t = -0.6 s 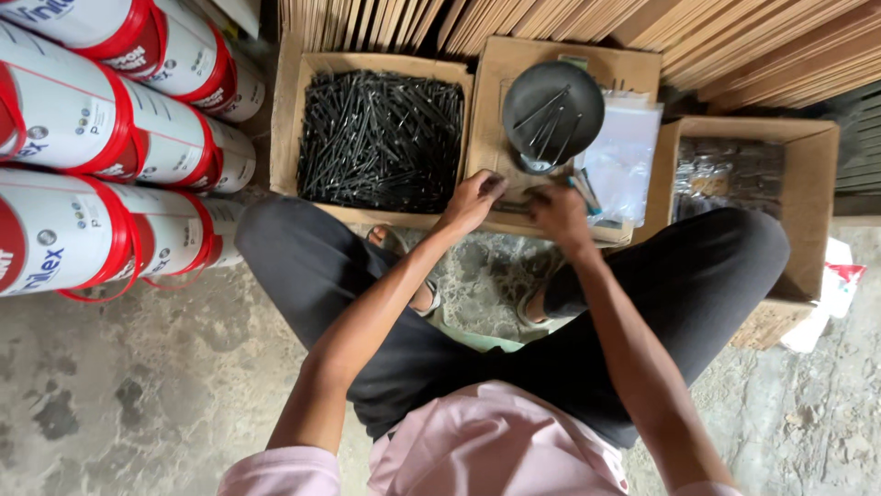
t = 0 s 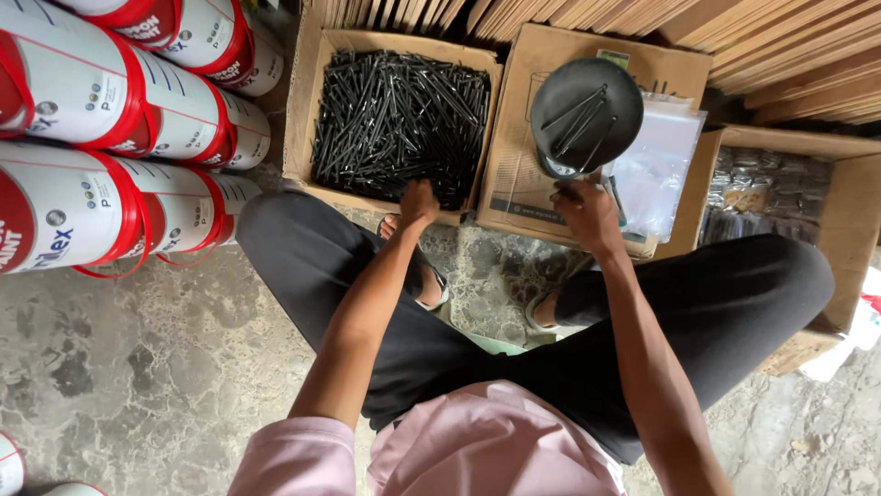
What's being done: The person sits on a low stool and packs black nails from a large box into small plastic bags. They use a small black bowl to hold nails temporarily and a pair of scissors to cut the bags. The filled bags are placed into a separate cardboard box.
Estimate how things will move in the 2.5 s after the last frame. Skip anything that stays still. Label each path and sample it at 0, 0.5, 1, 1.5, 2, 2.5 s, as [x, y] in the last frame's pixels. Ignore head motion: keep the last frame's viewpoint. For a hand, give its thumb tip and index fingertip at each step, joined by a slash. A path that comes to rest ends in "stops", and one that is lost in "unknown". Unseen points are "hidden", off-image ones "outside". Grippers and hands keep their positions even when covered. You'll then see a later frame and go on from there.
small bunch of black nails: [567, 192] [555, 196] [554, 196] [546, 199] [592, 175] [565, 190]
black nail: hidden hidden [412, 145] [541, 180] hidden hidden
left hand: [432, 198]/[429, 191] [431, 204]/[431, 197] [431, 160]/[426, 156] [543, 222]/[554, 217] [445, 203]/[444, 192] [389, 192]/[384, 196]
right hand: [554, 196]/[557, 184] [546, 197]/[546, 188] [541, 204]/[545, 194] [554, 196]/[542, 196] [579, 182]/[586, 166] [554, 194]/[557, 185]

